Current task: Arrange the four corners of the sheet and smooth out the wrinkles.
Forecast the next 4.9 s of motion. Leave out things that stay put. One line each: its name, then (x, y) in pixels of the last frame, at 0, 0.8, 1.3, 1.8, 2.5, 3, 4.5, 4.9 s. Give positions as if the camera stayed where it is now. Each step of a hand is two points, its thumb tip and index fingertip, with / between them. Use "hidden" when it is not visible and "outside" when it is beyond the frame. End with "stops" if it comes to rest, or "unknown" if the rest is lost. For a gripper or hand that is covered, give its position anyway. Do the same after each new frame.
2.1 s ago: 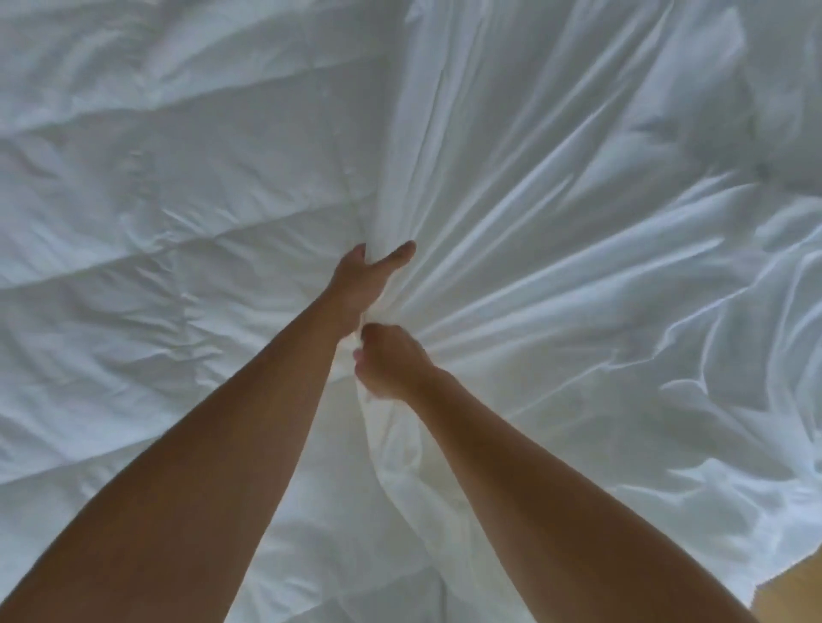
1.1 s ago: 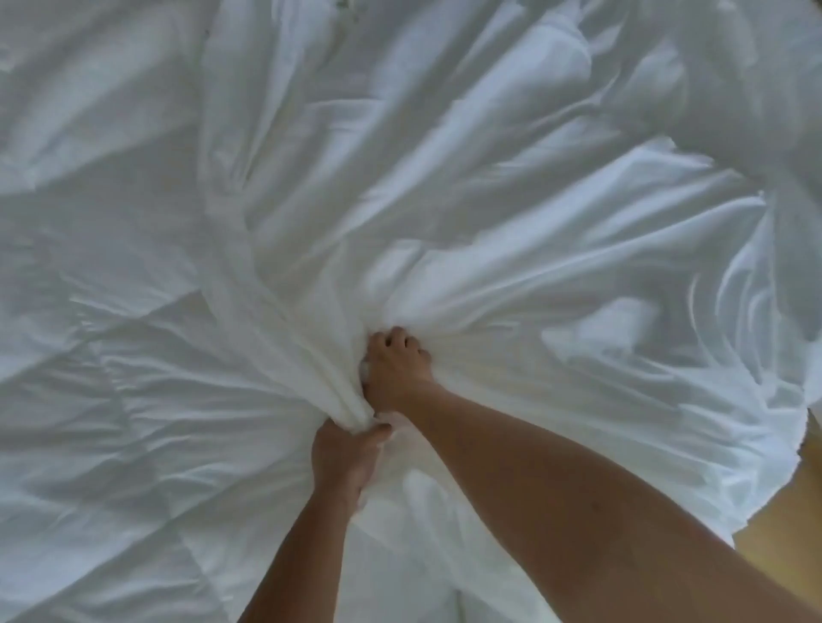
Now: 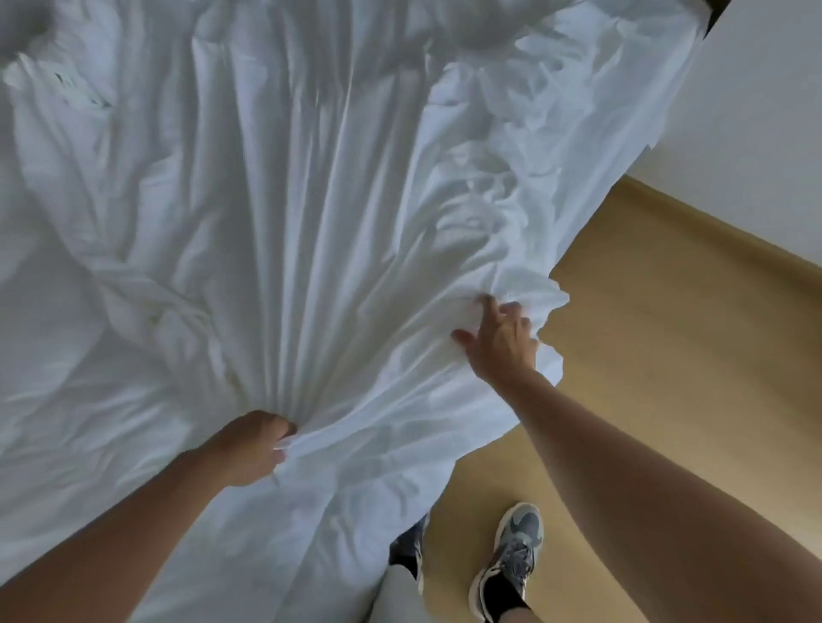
white sheet (duvet cover): (334, 206) (320, 211) (308, 224) (333, 230) (304, 255) (299, 347) (392, 234) (387, 243)
white quilted duvet: (90, 424) (90, 424) (90, 424) (90, 424) (90, 424) (90, 424) (265, 461) (218, 407)
left hand: (281, 453)/(278, 451) (379, 364)/(360, 367) (350, 387)/(341, 386) (336, 321)/(312, 294) (321, 404)/(310, 393) (360, 414)/(356, 407) (414, 322)/(412, 278) (432, 422)/(389, 402)
right hand: (457, 332)/(481, 301) (410, 374)/(434, 367) (395, 354)/(400, 361) (348, 425)/(363, 425) (442, 453)/(436, 492) (499, 529)/(487, 541) (432, 390)/(460, 372) (452, 387)/(459, 386)

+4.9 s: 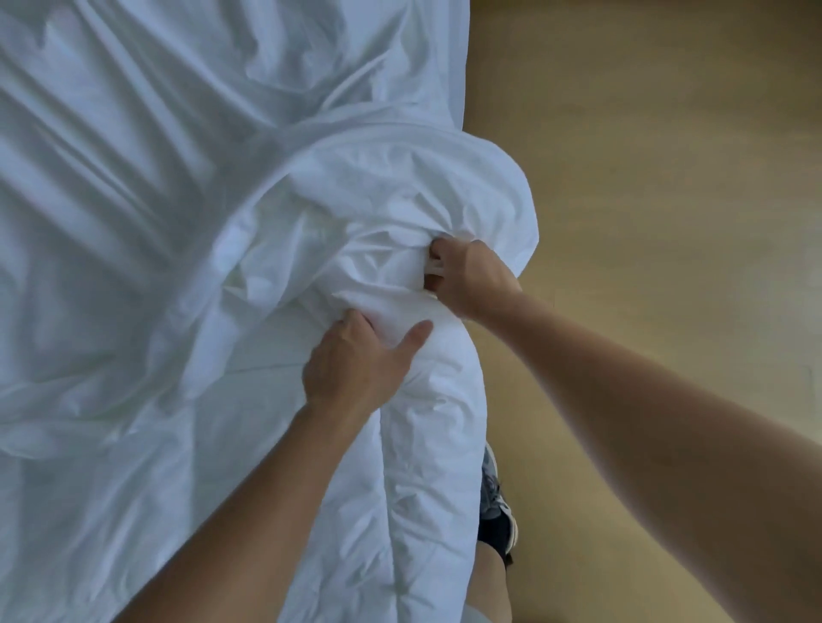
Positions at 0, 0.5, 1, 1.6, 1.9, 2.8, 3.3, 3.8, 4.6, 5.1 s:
white sheet (duvet cover): (244, 154) (232, 182) (213, 251) (237, 303) (272, 353) (305, 435) (258, 482) (198, 552) (234, 575) (217, 578)
white quilted duvet: (218, 462) (218, 452) (225, 540) outside stops
left hand: (429, 320)/(373, 335) (320, 268)/(338, 283) (416, 419)/(390, 427) (428, 514)/(346, 456) (355, 504)/(362, 486) (394, 612)/(373, 594) outside outside outside outside
right hand: (430, 277)/(437, 270) (459, 389)/(453, 403) (469, 440)/(487, 452) (463, 512)/(492, 513) (489, 622)/outside outside outside outside outside outside

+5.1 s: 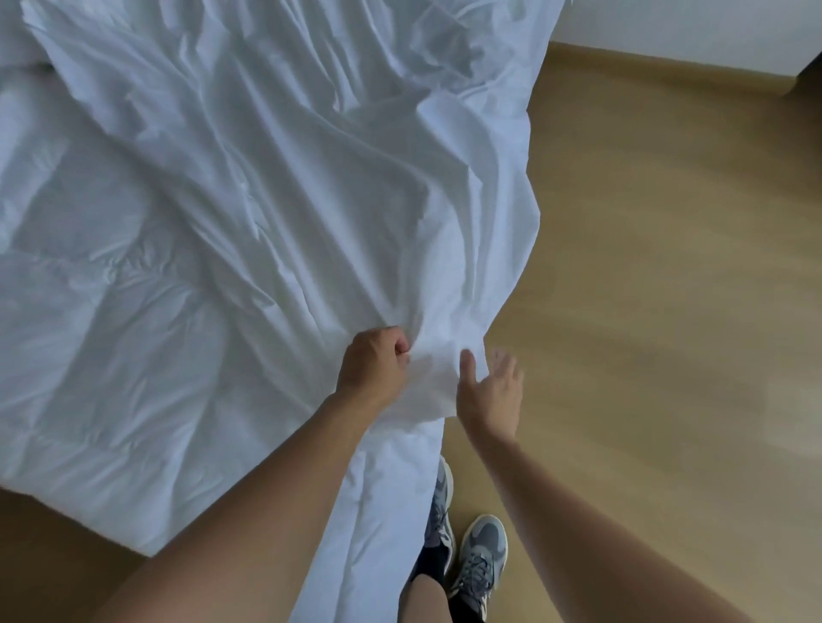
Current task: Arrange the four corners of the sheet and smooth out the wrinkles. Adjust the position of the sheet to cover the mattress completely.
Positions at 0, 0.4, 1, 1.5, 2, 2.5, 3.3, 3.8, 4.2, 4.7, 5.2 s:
white sheet (duvet cover): (334, 167) (341, 180) (339, 152) (294, 181) (231, 175) (171, 141) (406, 100) stops
left hand: (401, 355)/(399, 355) (333, 461)/(337, 449) (398, 370)/(375, 369) (293, 395)/(294, 387) (172, 256)/(188, 266) (73, 265)/(65, 261) outside/(38, 278) outside outside outside outside
right hand: (463, 352)/(490, 352) (404, 314)/(426, 330) (403, 454)/(399, 462) (298, 372)/(306, 355) (197, 339)/(187, 342) (56, 301)/(92, 269) outside/(52, 303) outside outside outside outside

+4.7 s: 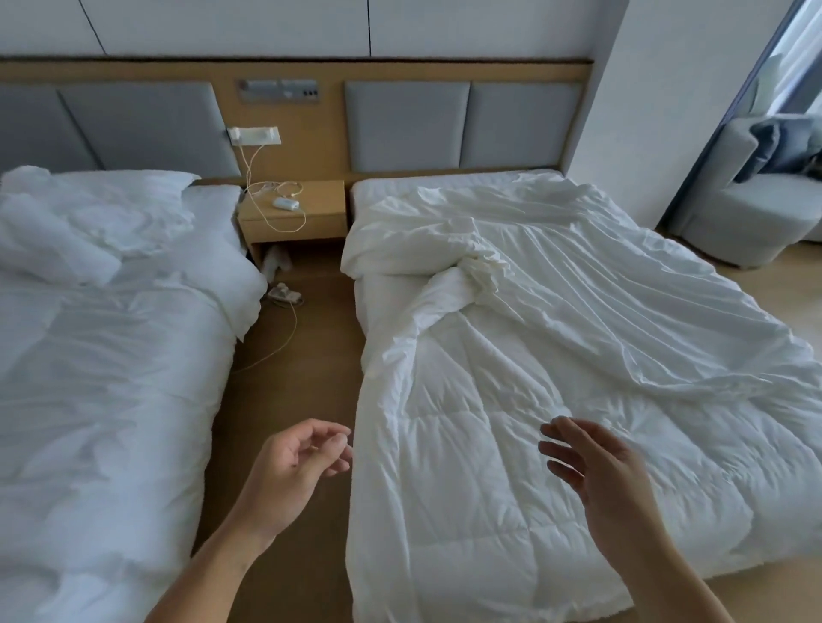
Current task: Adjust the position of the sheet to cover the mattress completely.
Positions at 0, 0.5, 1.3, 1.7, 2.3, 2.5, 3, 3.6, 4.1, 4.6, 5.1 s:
white sheet (duvet cover): (578, 270) (578, 270) (578, 270) (578, 270) (479, 227) (482, 223) (475, 215) (471, 223) (470, 226) stops
white quilted duvet: (514, 450) (514, 450) (514, 450) (514, 450) (496, 412) (497, 396) (509, 404) (483, 437) stops
left hand: (343, 438)/(350, 435) (225, 312)/(234, 317) (352, 177)/(356, 182) (411, 224)/(424, 217) (433, 211)/(438, 212) (427, 188)/(435, 189) (422, 208)/(440, 208) (423, 252)/(428, 248) (414, 241)/(417, 236) (412, 276)/(438, 274) (423, 276)/(429, 278)
right hand: (560, 425)/(551, 427) (396, 332)/(392, 336) (425, 201)/(423, 203) (430, 227)/(438, 232) (442, 261)/(445, 264) (420, 264)/(423, 263) (406, 279)/(413, 283) (430, 293)/(425, 298) (420, 301)/(417, 319) (419, 269)/(417, 271) (428, 282)/(429, 271)

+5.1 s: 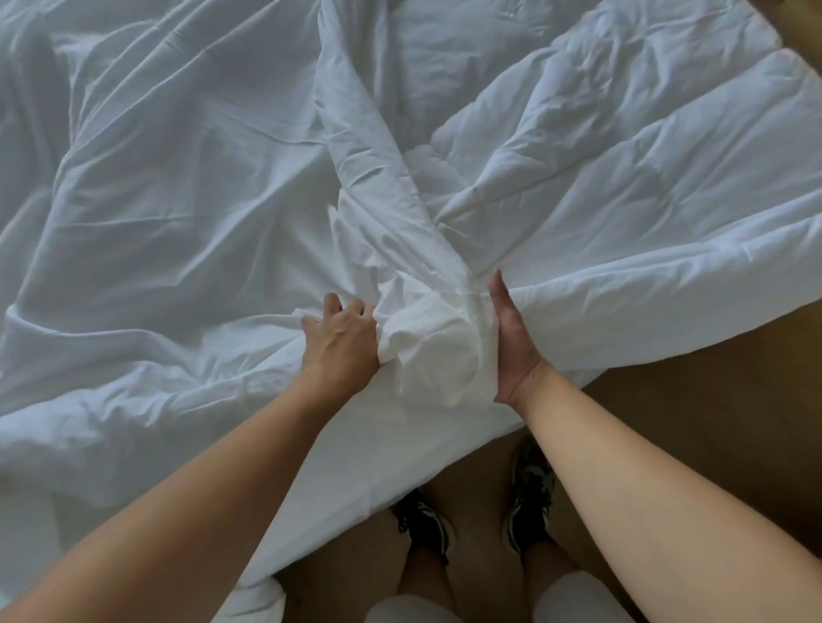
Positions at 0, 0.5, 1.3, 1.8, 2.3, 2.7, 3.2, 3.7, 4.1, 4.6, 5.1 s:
white sheet (duvet cover): (218, 231) (238, 240) (256, 229) (211, 259) (215, 264) (213, 258) (211, 267) (250, 253) (253, 236) (250, 247) (281, 254)
white quilted duvet: (616, 180) (616, 180) (616, 180) (611, 190) (607, 195) (602, 195) (596, 204) (602, 199) (625, 172) (687, 169) (687, 169)
left hand: (371, 340)/(368, 327) (371, 368)/(386, 369) (373, 403)/(393, 370) (376, 376)/(354, 336) (369, 361)/(374, 366) (363, 371)/(382, 380) (370, 351)/(384, 351) (344, 316)/(326, 310) (323, 326)/(305, 325) (331, 327)/(314, 311) (369, 319)/(382, 310)
right hand: (478, 272)/(412, 297) (513, 306)/(484, 308) (549, 313)/(508, 341) (454, 354)/(452, 357) (437, 339)/(421, 354) (422, 310)/(394, 326) (403, 322)/(399, 332) (455, 328)/(451, 337) (487, 333)/(482, 345) (472, 261)/(490, 317) (515, 323)/(514, 336)

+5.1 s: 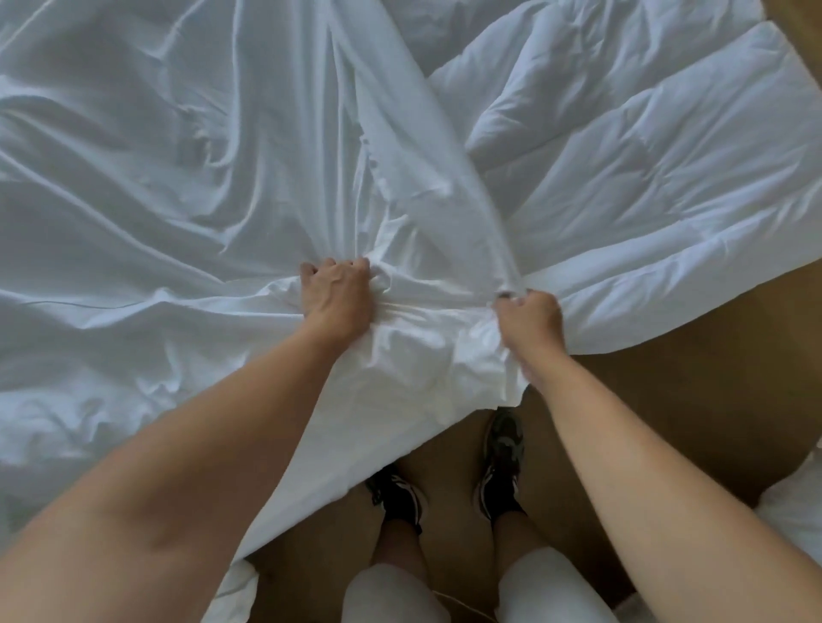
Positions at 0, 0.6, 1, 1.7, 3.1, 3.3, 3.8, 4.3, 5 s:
white sheet (duvet cover): (244, 218) (320, 201) (320, 226) (289, 223) (291, 170) (288, 163) (289, 176) (328, 204) (347, 230)
left hand: (346, 291)/(359, 282) (381, 295)/(383, 277) (463, 335)/(460, 308) (432, 362)/(422, 313) (403, 292)/(409, 271) (405, 297)/(412, 267) (383, 298)/(414, 260) (456, 373)/(454, 352) (560, 422)/(563, 419)
right hand: (501, 297)/(499, 310) (559, 285)/(591, 297) (500, 354)/(528, 335) (559, 262)/(547, 267) (471, 300)/(481, 280) (488, 295)/(504, 272) (557, 298)/(556, 291) (604, 257)/(617, 247) (598, 241)/(591, 254)

